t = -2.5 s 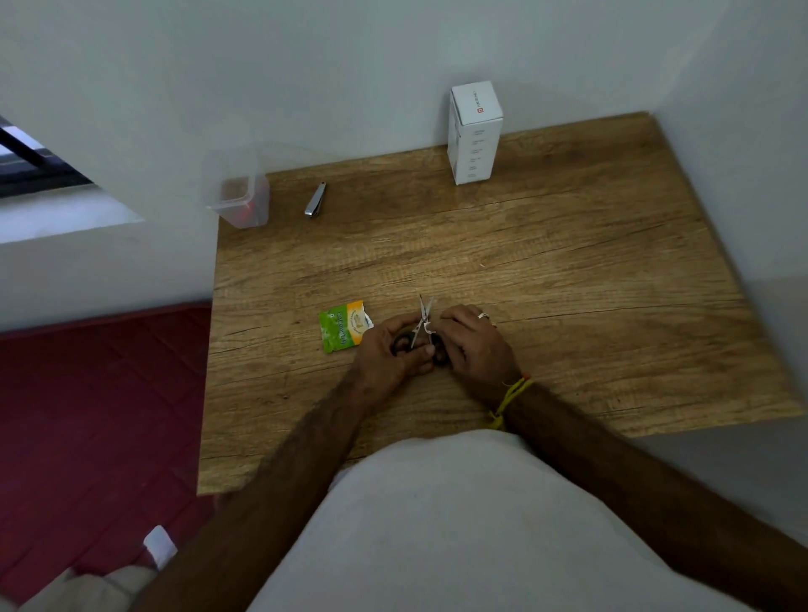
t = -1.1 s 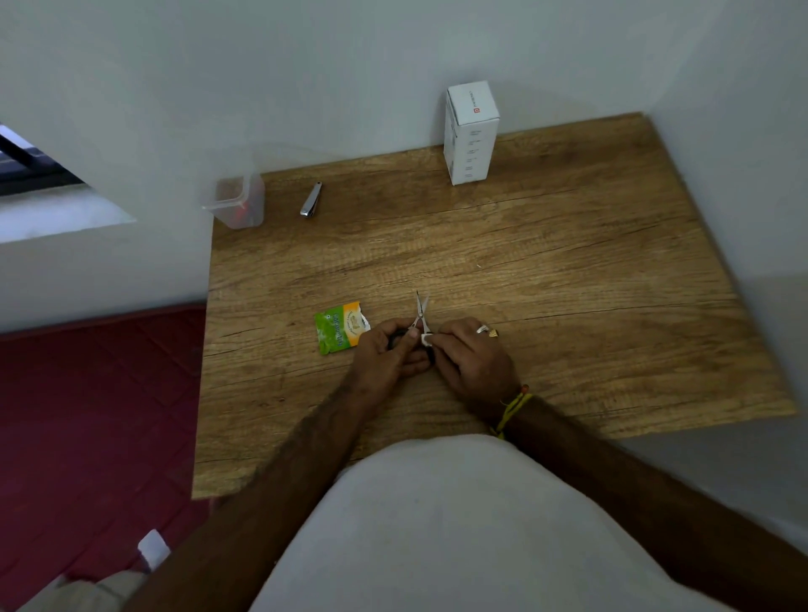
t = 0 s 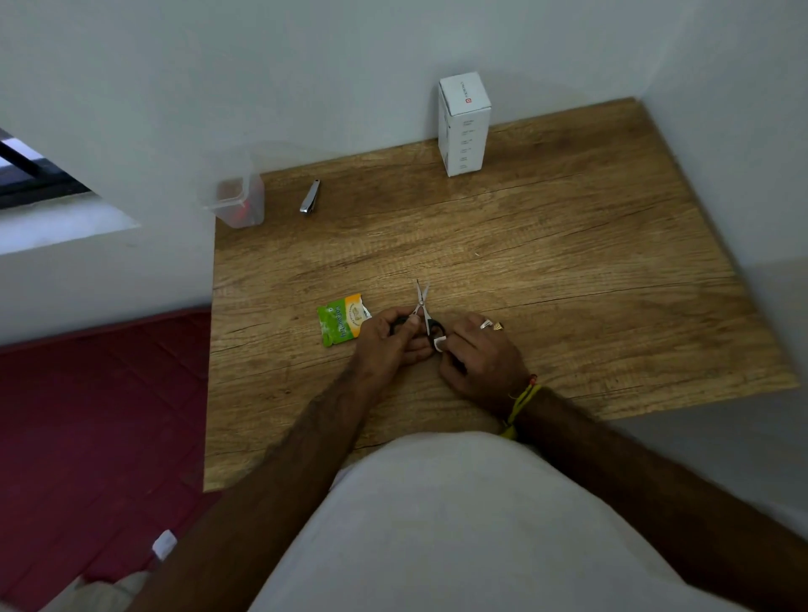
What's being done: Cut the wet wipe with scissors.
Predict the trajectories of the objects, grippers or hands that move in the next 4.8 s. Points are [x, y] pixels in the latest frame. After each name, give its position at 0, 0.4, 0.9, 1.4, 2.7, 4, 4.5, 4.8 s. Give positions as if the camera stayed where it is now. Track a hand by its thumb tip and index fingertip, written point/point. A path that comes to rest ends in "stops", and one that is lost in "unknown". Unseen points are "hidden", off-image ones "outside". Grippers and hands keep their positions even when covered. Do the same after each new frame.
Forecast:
small black-handled scissors: [420, 313] [422, 314] [423, 313] [422, 311] [421, 312] [424, 324] [429, 332] [428, 335]
small folded white wet wipe: [439, 343] [442, 336] [438, 326] [434, 325] [440, 335] [441, 318] [437, 294] [419, 307]
left hand: [417, 321]/[425, 313] [419, 321]/[428, 316] [418, 321]/[427, 315] [418, 321]/[426, 315] [416, 320]/[427, 315] [414, 304]/[421, 315] [420, 319]/[425, 323] [424, 327]/[421, 324]
right hand: [445, 345]/[448, 344] [449, 337]/[451, 338] [448, 327]/[448, 326] [442, 327]/[442, 325] [447, 336]/[452, 340] [447, 317]/[441, 317] [447, 298]/[443, 294] [431, 309]/[426, 302]

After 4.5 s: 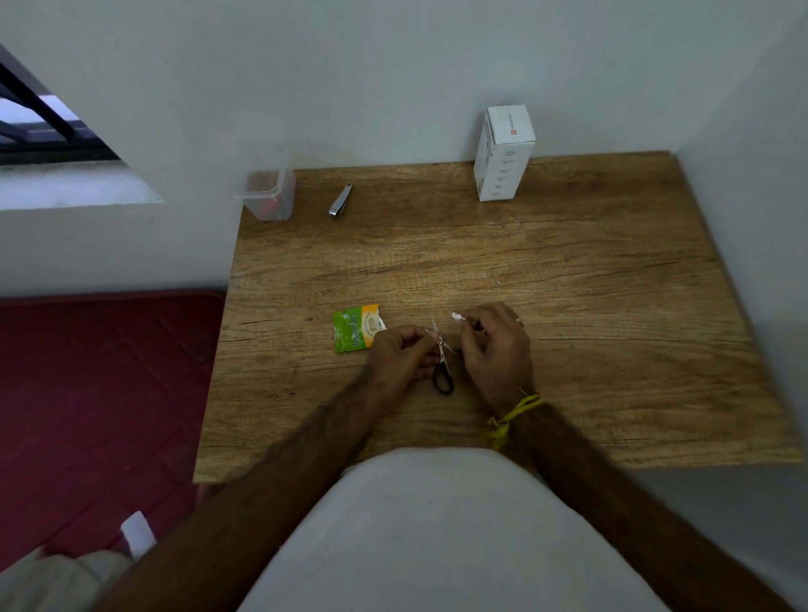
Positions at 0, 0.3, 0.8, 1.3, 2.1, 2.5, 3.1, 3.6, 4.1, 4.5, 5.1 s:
small folded white wet wipe: [457, 317] [437, 326] [435, 327] [433, 334] [432, 329] [431, 326] [451, 319] [436, 355] [441, 357] [441, 358] [435, 373]
right hand: [467, 322]/[463, 317] [448, 330]/[444, 322] [445, 331]/[441, 323] [447, 335]/[440, 328] [446, 333]/[438, 325] [445, 333]/[436, 323] [465, 325]/[457, 315] [449, 357]/[445, 349] [452, 357]/[448, 351] [452, 359]/[447, 353] [444, 372]/[440, 367]

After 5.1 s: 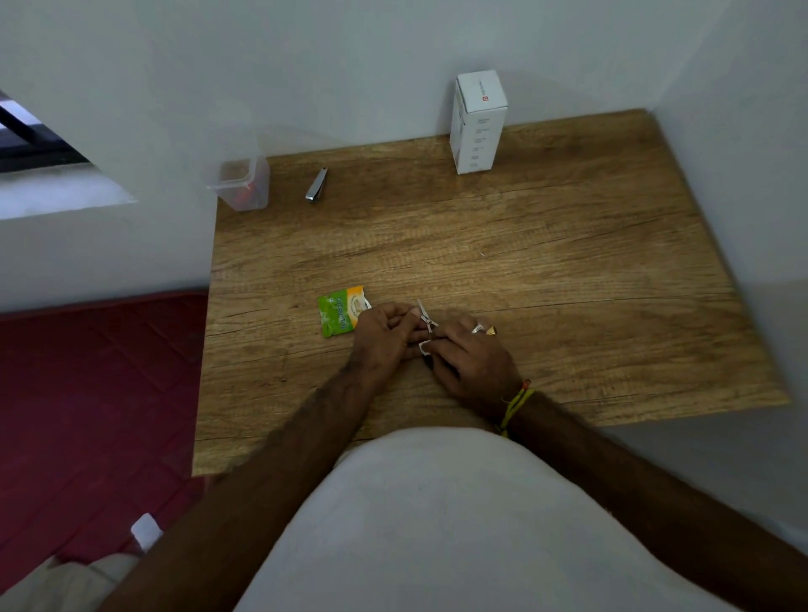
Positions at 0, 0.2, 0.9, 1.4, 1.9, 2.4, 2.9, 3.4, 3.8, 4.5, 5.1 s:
small black-handled scissors: [431, 328] [432, 328] [432, 329] [433, 327] [433, 329] [434, 328] [433, 326] [429, 325] [430, 324] [428, 322] [417, 285]
small folded white wet wipe: [424, 348] [423, 347] [426, 364] [426, 365] [437, 364] [436, 357] [434, 348] [430, 342] [425, 344] [432, 342] [434, 315]
left hand: [417, 313]/[422, 320] [415, 313]/[420, 319] [416, 315]/[419, 321] [432, 328]/[418, 324] [432, 328]/[419, 324] [432, 327]/[419, 324] [429, 325]/[419, 325] [430, 326]/[419, 325] [431, 326]/[419, 327] [423, 322]/[413, 320] [415, 287]/[407, 275]
right hand: [432, 347]/[429, 342] [432, 346]/[430, 342] [434, 361]/[432, 357] [434, 367]/[432, 359] [444, 372]/[441, 363] [445, 364]/[441, 354] [441, 351]/[439, 343] [435, 345]/[434, 337] [431, 346]/[429, 340] [439, 346]/[438, 341] [439, 315]/[434, 315]

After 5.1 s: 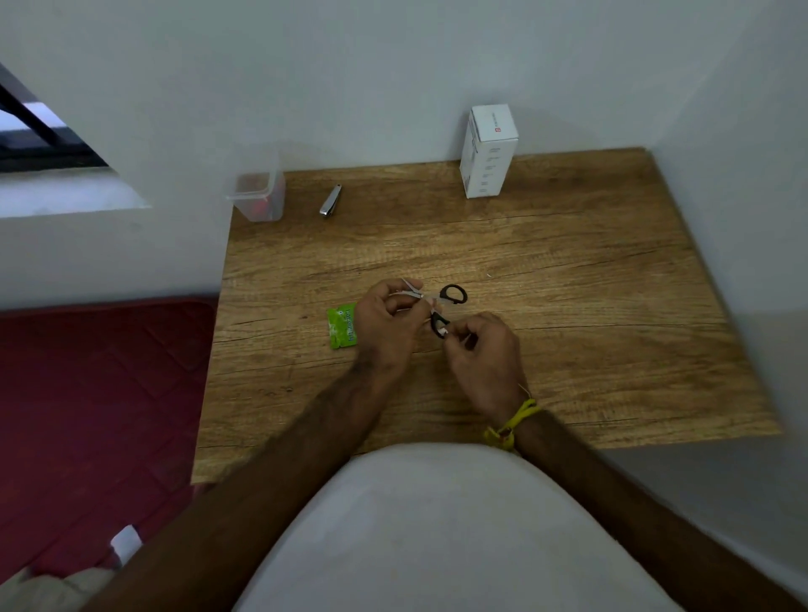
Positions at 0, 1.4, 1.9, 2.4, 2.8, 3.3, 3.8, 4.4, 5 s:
small black-handled scissors: [428, 302] [430, 320] [427, 322] [424, 307] [418, 316] [411, 334] [414, 334] [416, 335] [434, 330]
small folded white wet wipe: [443, 332] [427, 357] [429, 354] [436, 338] [429, 339] [440, 332] [436, 331] [436, 352] [450, 364]
left hand: [426, 304]/[418, 291] [428, 323]/[434, 318] [430, 332]/[429, 321] [422, 307]/[412, 297] [415, 313]/[407, 303] [410, 330]/[407, 321] [418, 334]/[413, 327] [417, 331]/[417, 326] [435, 339]/[433, 341]
right hand: [447, 332]/[442, 331] [447, 358]/[432, 359] [439, 355]/[427, 356] [443, 339]/[434, 338] [425, 346]/[426, 339] [449, 335]/[445, 330] [440, 329]/[438, 329] [444, 348]/[439, 350] [468, 363]/[449, 360]

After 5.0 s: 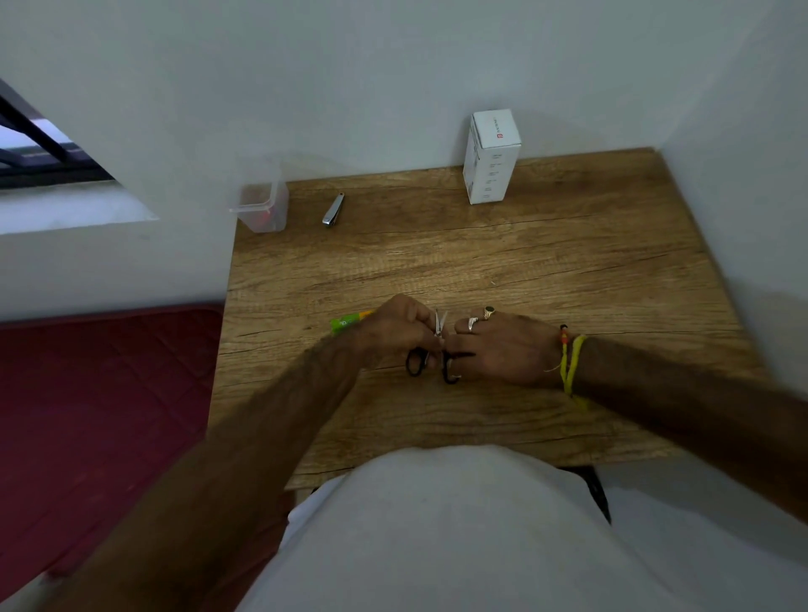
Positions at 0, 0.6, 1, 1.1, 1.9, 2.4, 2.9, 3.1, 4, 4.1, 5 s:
small black-handled scissors: [437, 341] [427, 339] [425, 334] [427, 330] [412, 325] [418, 319] [434, 346] stops
small folded white wet wipe: [453, 375] [451, 356] [445, 337] [444, 329] [452, 322] [427, 344] [465, 313] [452, 314] [437, 321] [434, 323] [428, 324]
left hand: [438, 350]/[437, 351] [429, 334]/[428, 333] [427, 330]/[425, 331] [431, 330]/[429, 326] [412, 321]/[412, 317] [424, 313]/[427, 323] [437, 343]/[441, 353] [439, 349]/[442, 354] [448, 363]/[441, 342] [445, 360]/[439, 339] [435, 361]/[436, 344]
right hand: [472, 373]/[453, 371] [463, 356]/[452, 357] [444, 338]/[443, 339] [442, 333]/[442, 332] [457, 322]/[450, 321] [437, 335]/[428, 341] [473, 311]/[471, 304] [465, 318]/[459, 308] [449, 327]/[445, 315] [447, 328]/[440, 317] [437, 327]/[434, 319]

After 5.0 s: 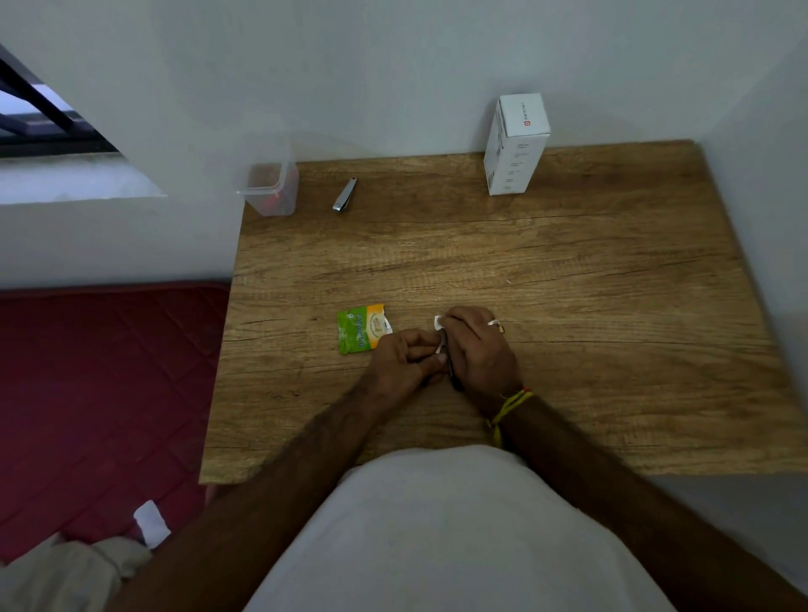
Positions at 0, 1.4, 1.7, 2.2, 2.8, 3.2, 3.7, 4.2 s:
small folded white wet wipe: [438, 322] [438, 327] [440, 332] [444, 332] [443, 349] [447, 352] [448, 358] [447, 380]
right hand: [448, 326]/[444, 317] [451, 333]/[444, 324] [452, 336]/[445, 328] [467, 335]/[461, 325] [456, 354]/[451, 347] [458, 354]/[454, 347] [460, 359]/[456, 350] [459, 380]/[452, 373]

